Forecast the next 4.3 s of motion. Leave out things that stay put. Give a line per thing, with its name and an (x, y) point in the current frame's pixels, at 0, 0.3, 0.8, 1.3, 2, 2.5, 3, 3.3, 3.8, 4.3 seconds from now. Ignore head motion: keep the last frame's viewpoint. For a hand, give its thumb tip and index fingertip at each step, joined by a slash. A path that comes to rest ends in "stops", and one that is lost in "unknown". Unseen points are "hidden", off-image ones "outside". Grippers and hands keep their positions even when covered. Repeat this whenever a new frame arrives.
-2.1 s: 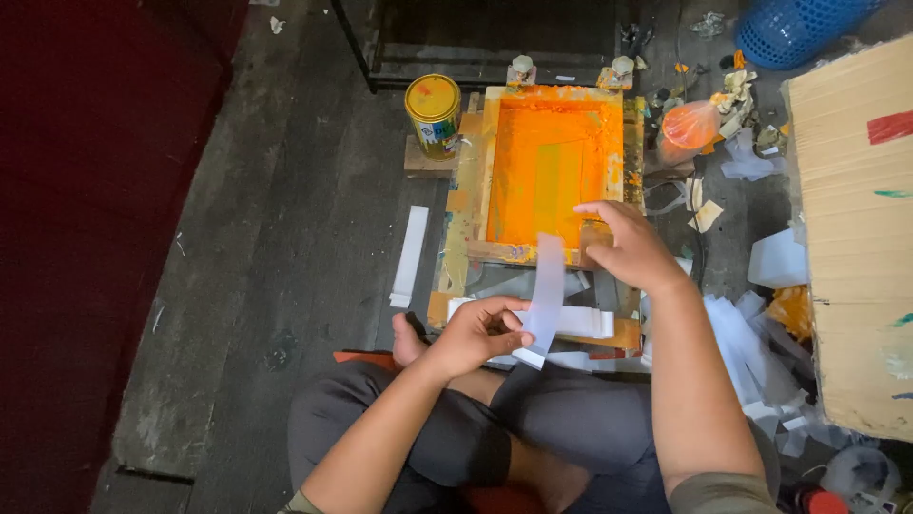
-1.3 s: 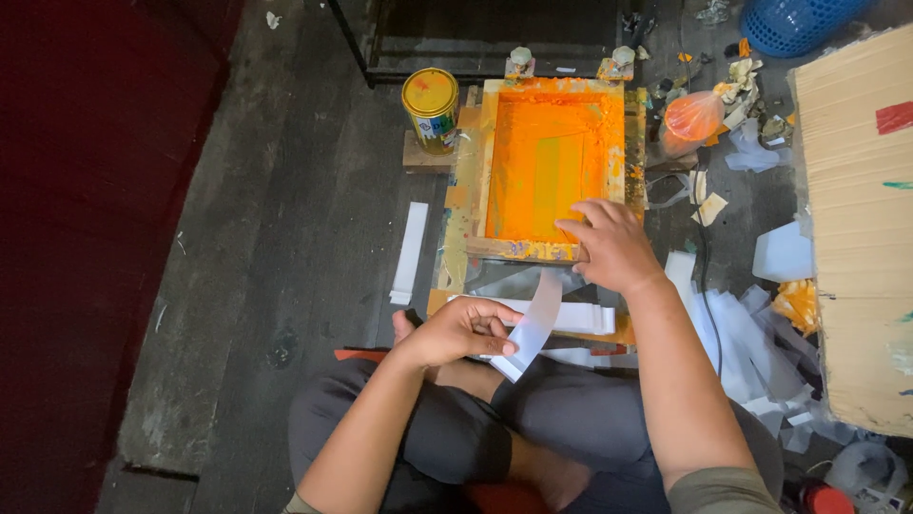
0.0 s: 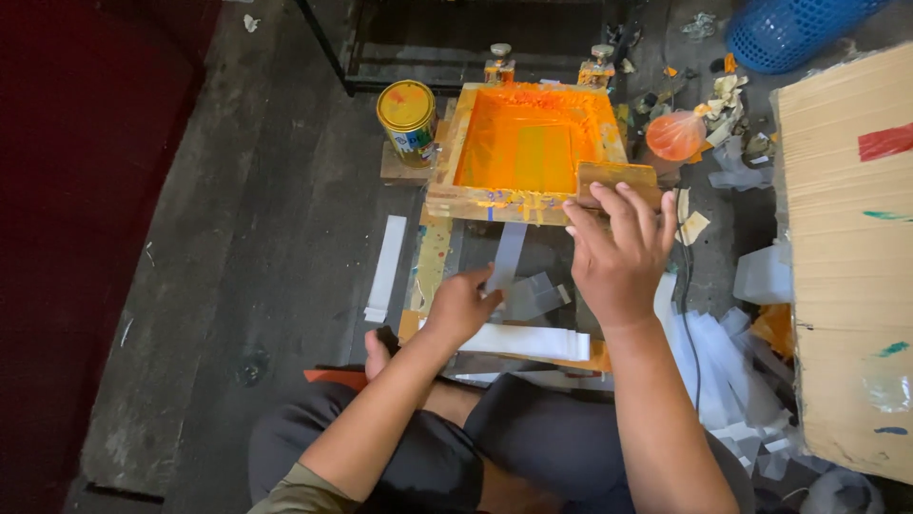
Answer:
left hand: (502, 294)/(494, 271) (525, 318)/(509, 289) (529, 328)/(513, 289) (529, 326)/(511, 286) (531, 326)/(515, 288) (531, 327)/(513, 287) (533, 326)/(518, 289) (535, 322)/(521, 286) stops

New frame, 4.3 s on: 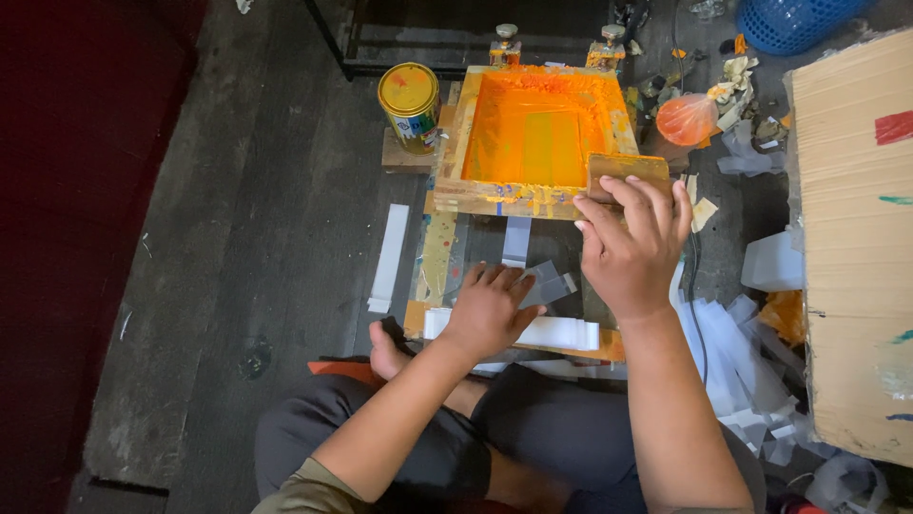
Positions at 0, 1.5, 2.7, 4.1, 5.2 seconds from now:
wooden printing screen with orange ink: (538, 137) (535, 170) stops
wooden squeegee: (629, 176) (594, 240) (544, 174) (536, 180) (538, 184)
left hand: (542, 308)/(532, 279) (520, 281)/(519, 265) (461, 247)/(455, 227) (456, 242)/(452, 225) (454, 242)/(452, 227)
right hand: (580, 212)/(577, 202) (569, 273)/(547, 227) (546, 192)/(532, 173) (528, 192)/(520, 168) (524, 199)/(523, 166)

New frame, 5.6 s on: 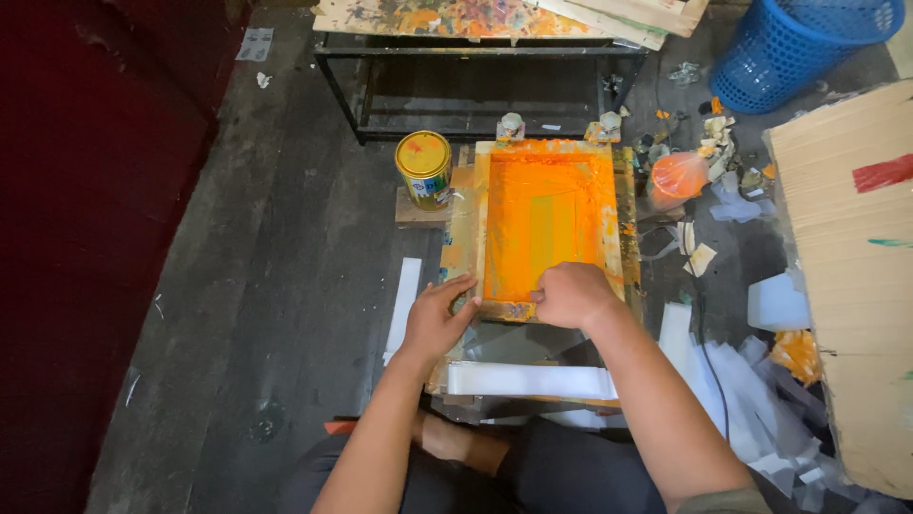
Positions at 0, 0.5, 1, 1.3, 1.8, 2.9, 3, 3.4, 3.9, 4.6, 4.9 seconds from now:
wooden squeegee: (559, 296) (560, 228) (558, 284) (560, 277) (545, 226) (546, 254) (547, 263) (541, 294) (556, 250) (558, 262) (553, 232)
left hand: (478, 297)/(474, 281) (476, 298)/(474, 280) (478, 300)/(474, 283) (480, 299)/(476, 282) (483, 298)/(476, 281) (503, 321)/(493, 281) (493, 319)/(494, 291) (527, 359)/(516, 304) (492, 316)/(468, 270) (538, 352)/(515, 297) (502, 319)/(478, 272)
right hand: (538, 300)/(544, 300) (541, 237)/(544, 222) (541, 294)/(536, 277) (542, 277)/(545, 278) (534, 245)/(532, 206) (545, 270)/(528, 242) (547, 277)/(529, 254) (540, 301)/(526, 281) (552, 268)/(537, 233) (554, 271)/(537, 263) (549, 247)/(532, 217)

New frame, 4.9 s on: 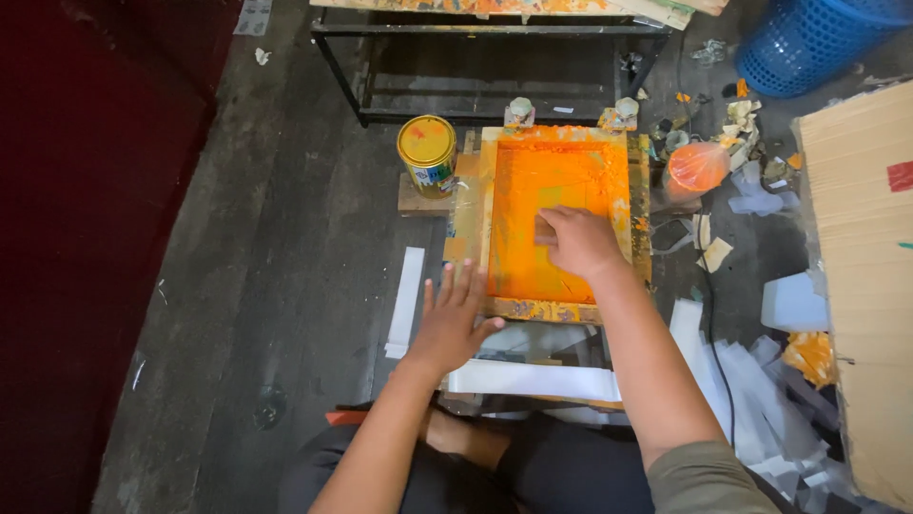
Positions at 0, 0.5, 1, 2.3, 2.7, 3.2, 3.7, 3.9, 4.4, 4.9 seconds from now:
wooden squeegee: (562, 228) (557, 292) (558, 232) (553, 237) (555, 284) (550, 228) (555, 289) (559, 253) (556, 231) (557, 258)
left hand: (505, 321)/(482, 270) (548, 358)/(519, 295) (511, 328)/(493, 273) (504, 317)/(486, 271) (510, 320)/(487, 272) (532, 350)/(519, 298) (497, 318)/(482, 270) (501, 320)/(482, 269) (526, 348)/(514, 292) (509, 332)/(491, 277)
right hand: (557, 244)/(540, 212) (559, 306)/(544, 296) (557, 248)/(547, 217) (549, 256)/(534, 220) (556, 293)/(546, 286) (543, 239)/(532, 207) (554, 296)/(545, 289) (547, 265)/(540, 253) (546, 250)/(532, 209) (546, 264)/(542, 269)

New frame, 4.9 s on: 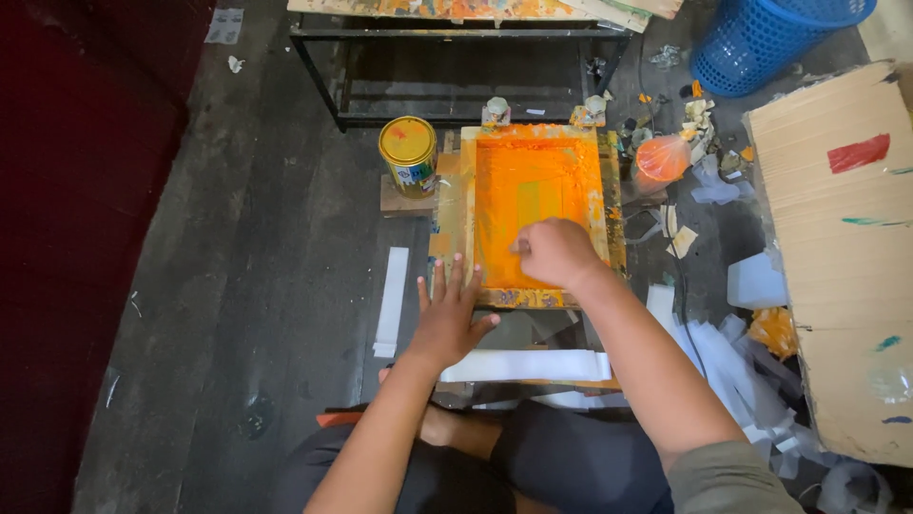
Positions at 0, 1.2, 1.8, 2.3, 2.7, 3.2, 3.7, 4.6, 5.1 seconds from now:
wooden squeegee: (539, 246) (538, 223) (533, 278) (540, 215) (532, 237) (540, 243) (528, 248) (605, 282) (617, 286)
left hand: (498, 317)/(478, 266) (526, 352)/(504, 282) (499, 331)/(485, 270) (509, 345)/(494, 279) (517, 342)/(506, 292) (495, 319)/(478, 272) (514, 335)/(505, 291) (483, 316)/(482, 289) (478, 315)/(479, 310)
right hand: (529, 252)/(525, 258) (522, 228)/(526, 229) (524, 293)/(518, 286) (524, 220)/(529, 223) (525, 250)/(515, 220) (528, 249)/(527, 251) (525, 262)/(511, 241) (587, 307)/(569, 268) (576, 317)/(574, 263)

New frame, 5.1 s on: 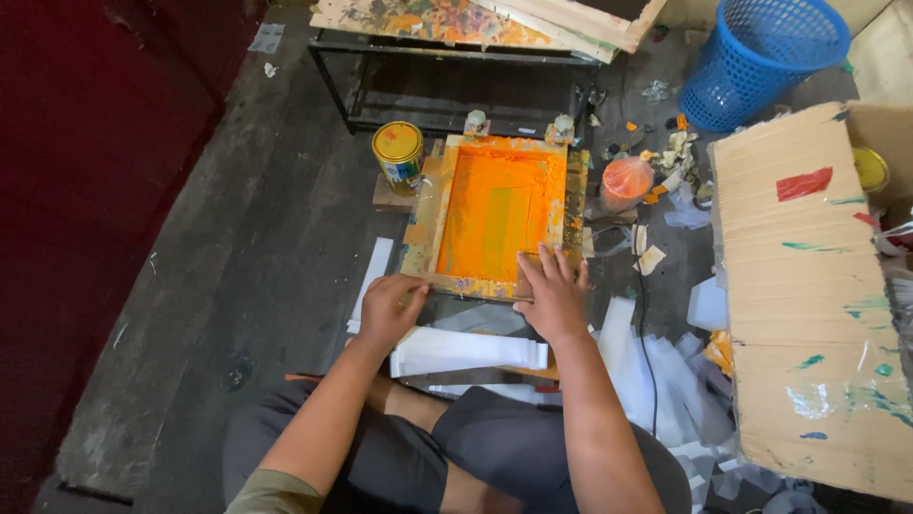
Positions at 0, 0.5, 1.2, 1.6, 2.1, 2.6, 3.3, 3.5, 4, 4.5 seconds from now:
translucent white strip: hidden (479, 286) (484, 275) (479, 297) (462, 299) (487, 316) (463, 286) (449, 276) (439, 273) (435, 272)
wooden printing screen with orange ink: (496, 217) (499, 204) (501, 195) (501, 198) (491, 214) (484, 207) stops
wooden squeegee: (544, 273) (550, 250) (560, 231) (556, 240) (536, 270) (523, 264) stops
left hand: (425, 289)/(427, 285) (476, 331)/(472, 327) (469, 303)/(484, 290) (423, 314)/(437, 311) (392, 290)/(401, 283) (418, 299)/(421, 286) (399, 280)/(395, 267) (382, 271)/(379, 261) (374, 268)/(371, 259) (352, 260)/(381, 252)
right hand: (516, 303)/(518, 255) (517, 282)/(510, 264) (524, 264)/(522, 242) (521, 272)/(525, 244) (513, 301)/(508, 264) (432, 319)/(437, 281) (472, 286)/(477, 286) (485, 274)/(488, 278) (495, 275)/(493, 265) (504, 277)/(501, 261)

